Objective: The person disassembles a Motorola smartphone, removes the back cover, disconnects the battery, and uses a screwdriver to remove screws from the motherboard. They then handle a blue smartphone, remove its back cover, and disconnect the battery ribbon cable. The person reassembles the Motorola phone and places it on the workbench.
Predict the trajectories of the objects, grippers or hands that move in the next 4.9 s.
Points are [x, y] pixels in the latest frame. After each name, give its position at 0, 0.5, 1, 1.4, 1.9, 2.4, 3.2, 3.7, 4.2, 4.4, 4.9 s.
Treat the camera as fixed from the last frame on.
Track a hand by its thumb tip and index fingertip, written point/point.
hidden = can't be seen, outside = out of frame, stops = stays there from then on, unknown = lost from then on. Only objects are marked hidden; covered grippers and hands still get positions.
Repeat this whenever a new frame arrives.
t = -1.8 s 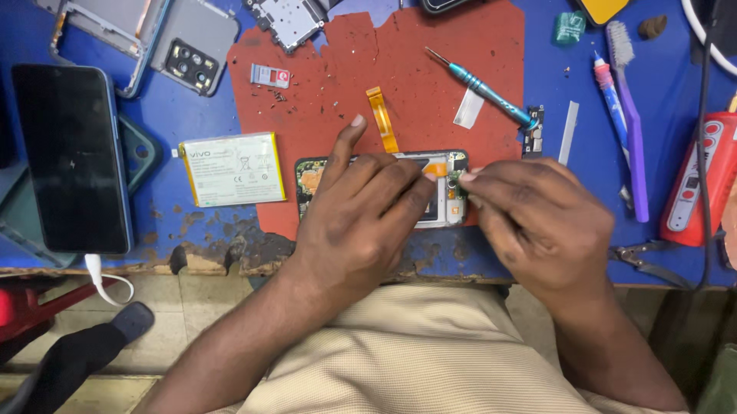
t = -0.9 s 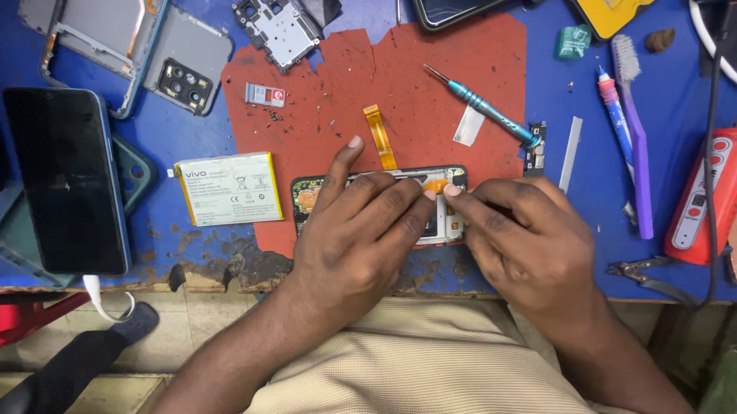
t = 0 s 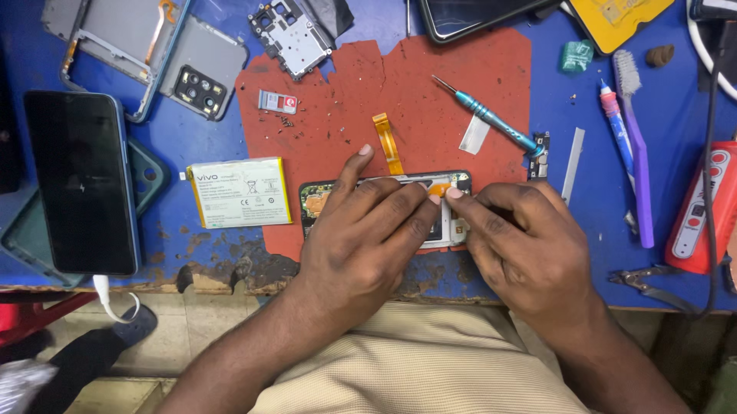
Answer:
opened smartphone with orange ribbon cables: [386, 213] [393, 219] [433, 204] [450, 172] [447, 178] [406, 213] [415, 220] [438, 220] [446, 227] [436, 226] [420, 240]
black charging cable: [708, 190] [708, 190] [708, 190] [708, 190] [708, 190] [708, 190] [708, 190] [708, 190] [708, 190] [708, 190] [720, 178]
left hand: [415, 226]/[433, 202] [411, 249]/[426, 220] [424, 265]/[439, 243] [446, 248]/[461, 235] [426, 268]/[442, 248] [441, 274]/[445, 218] [437, 261]/[466, 208] [452, 253]/[490, 191] [455, 262]/[502, 199] [451, 258]/[498, 195] [451, 271]/[488, 221]
right hand: [471, 226]/[454, 191] [483, 225]/[468, 203] [490, 160]/[482, 146] [517, 158]/[514, 144] [512, 138]/[512, 124] [503, 227]/[488, 201] [567, 284]/[576, 276] [524, 325]/[539, 331] [532, 324]/[550, 327] [533, 323]/[548, 323] outside

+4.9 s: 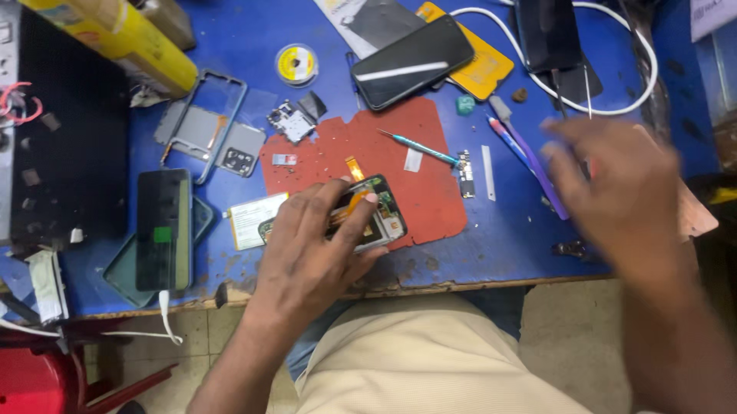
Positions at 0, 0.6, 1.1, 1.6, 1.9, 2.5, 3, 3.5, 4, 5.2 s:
opened smartphone with orange ribbon cables: [343, 222] [331, 219] [331, 222] [345, 229] [366, 245] [377, 254] [379, 258] [364, 261] [387, 209] [389, 186]
black charging cable: [587, 189] [590, 175] [611, 154] [521, 194] [456, 243] [467, 251] [470, 252] [562, 283] [578, 279] [582, 275]
left hand: [377, 252]/[371, 197] [368, 244]/[354, 185] [373, 249]/[353, 189] [383, 264]/[374, 200] [403, 281]/[406, 219] [420, 286]/[425, 231] [425, 294]/[427, 231] [416, 291]/[416, 228] [248, 275]/[280, 161] [354, 188]/[342, 150]
right hand: [551, 149]/[555, 134] [567, 88]/[579, 79] [562, 74]/[588, 60] [519, 198]/[508, 178] [467, 248]/[460, 227] [478, 259]/[465, 236] [499, 251]/[462, 235] [425, 277]/[407, 256] [455, 218]/[454, 202] [450, 207]/[448, 181]

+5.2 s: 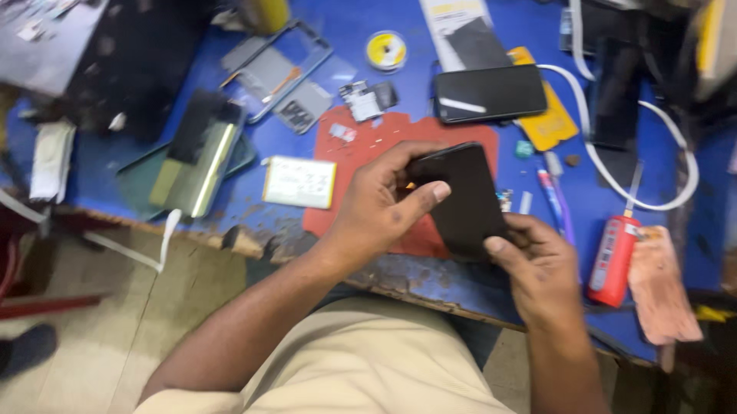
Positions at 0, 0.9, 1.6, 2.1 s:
opened smartphone with orange ribbon cables: [458, 200] [428, 219] [429, 218] [429, 226]
black charging cable: [605, 339] [569, 290] [500, 226] [593, 321]
left hand: [439, 188]/[440, 151] [299, 202]/[305, 141] [309, 178]/[324, 151] [365, 206]/[379, 187]
right hand: [493, 241]/[497, 217] [465, 255]/[451, 233] [501, 232]/[496, 216] [475, 245]/[477, 232]

